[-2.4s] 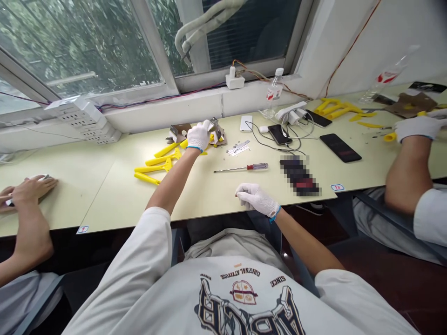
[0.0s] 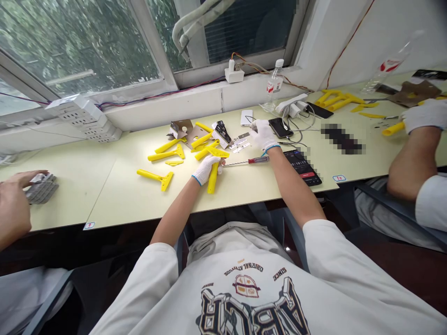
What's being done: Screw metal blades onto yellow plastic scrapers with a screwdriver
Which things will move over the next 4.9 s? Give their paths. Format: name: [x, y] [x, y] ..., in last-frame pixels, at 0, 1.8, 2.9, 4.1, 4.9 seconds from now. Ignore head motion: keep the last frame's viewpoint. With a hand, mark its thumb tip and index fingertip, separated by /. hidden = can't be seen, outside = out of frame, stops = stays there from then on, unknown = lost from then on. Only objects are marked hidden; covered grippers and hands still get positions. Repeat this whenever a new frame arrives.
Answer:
yellow plastic scraper body: [213, 175] [211, 184] [203, 173] [210, 182] [208, 172]
metal scraper blade: hidden [230, 169] hidden [219, 160] [219, 155]
left hand: [221, 159]/[222, 158] [231, 167]/[230, 166] [205, 147]/[208, 153] [212, 157]/[210, 164] [193, 161]/[187, 156]
right hand: [255, 123]/[253, 128] [220, 159]/[218, 157] [230, 150]/[233, 146] [220, 162]/[222, 165] [220, 153]/[222, 158]

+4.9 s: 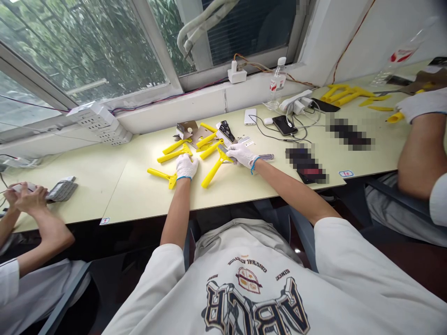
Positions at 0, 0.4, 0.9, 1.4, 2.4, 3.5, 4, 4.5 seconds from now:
yellow plastic scraper body: [213, 170] [213, 171] [214, 171] [214, 172] [210, 180] [209, 178] [209, 166] [206, 166]
small yellow clamp plate: hidden hidden hidden [196, 157] [220, 162] stops
left hand: [198, 160]/[193, 156] [205, 168]/[205, 154] [202, 169]/[204, 156] [194, 151]/[195, 154] [215, 158]/[215, 154] [219, 162]/[218, 159] unknown
right hand: [224, 152]/[227, 156] [224, 153]/[226, 157] [223, 152]/[226, 157] [223, 154]/[225, 158] [220, 160]/[223, 164] [223, 165]/[230, 167] [221, 161]/[224, 163] [224, 159]/[228, 164]

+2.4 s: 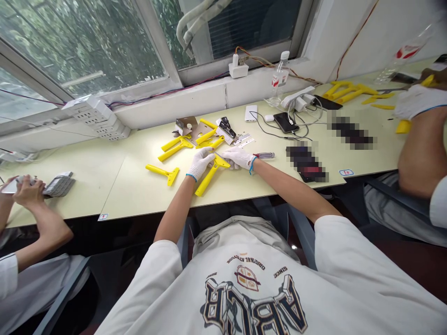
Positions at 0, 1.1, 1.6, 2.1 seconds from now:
yellow plastic scraper body: [209, 177] [208, 176] [209, 163] [206, 163]

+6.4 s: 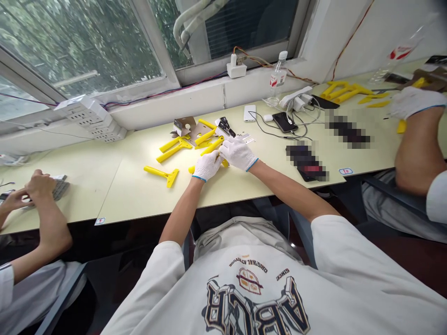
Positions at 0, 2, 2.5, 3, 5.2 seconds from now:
yellow plastic scraper body: [208, 163] [201, 152] [201, 153] [202, 154] [211, 162]
small yellow clamp plate: [223, 160] [208, 150] [208, 150] [210, 150] [228, 164]
left hand: [223, 156]/[220, 159] [203, 145]/[202, 157] [203, 146]/[200, 158] [204, 146]/[200, 159] [226, 162]/[222, 165]
right hand: [219, 148]/[220, 146] [224, 154]/[225, 146] [229, 150]/[231, 153] [217, 160]/[223, 158] [222, 157]/[227, 159]

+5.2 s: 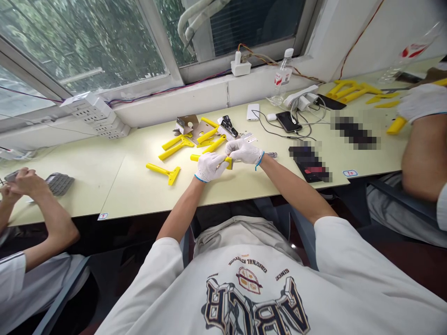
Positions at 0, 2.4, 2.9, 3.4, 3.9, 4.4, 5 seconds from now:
yellow plastic scraper body: [212, 161] hidden [214, 161] [222, 176] [232, 199] [234, 202] [240, 208]
small yellow clamp plate: [229, 163] hidden hidden [240, 184] [233, 194] [234, 199] [238, 199]

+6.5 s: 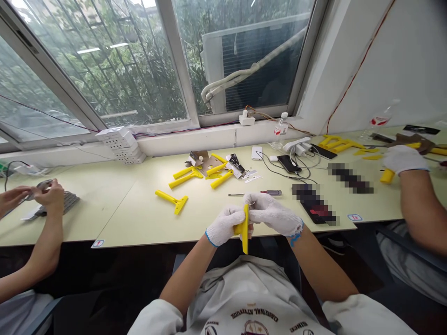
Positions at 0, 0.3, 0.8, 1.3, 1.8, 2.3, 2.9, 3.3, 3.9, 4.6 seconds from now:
yellow plastic scraper body: [241, 229] [242, 225] [232, 214] [227, 212] [230, 215] [230, 214] [228, 213] [230, 214] stops
small yellow clamp plate: [246, 229] [246, 223] [235, 210] [217, 200] [222, 204] [227, 207] [228, 207] [229, 209] [231, 209] [233, 209]
red-handled screwdriver: [261, 194] [261, 194] [262, 195] [260, 186] [265, 195] [267, 194] [270, 193] stops
left hand: [244, 215]/[249, 227] [247, 211]/[251, 219] [233, 199]/[235, 202] [215, 190]/[222, 189] [222, 193]/[226, 194] [227, 195]/[229, 195] [227, 195]/[231, 195] [228, 195]/[231, 196] [230, 197]/[233, 197] [232, 197]/[235, 197]
right hand: [243, 216]/[246, 212] [244, 208]/[247, 205] [251, 193]/[253, 188] [258, 194]/[256, 185] [266, 199]/[259, 194] unknown

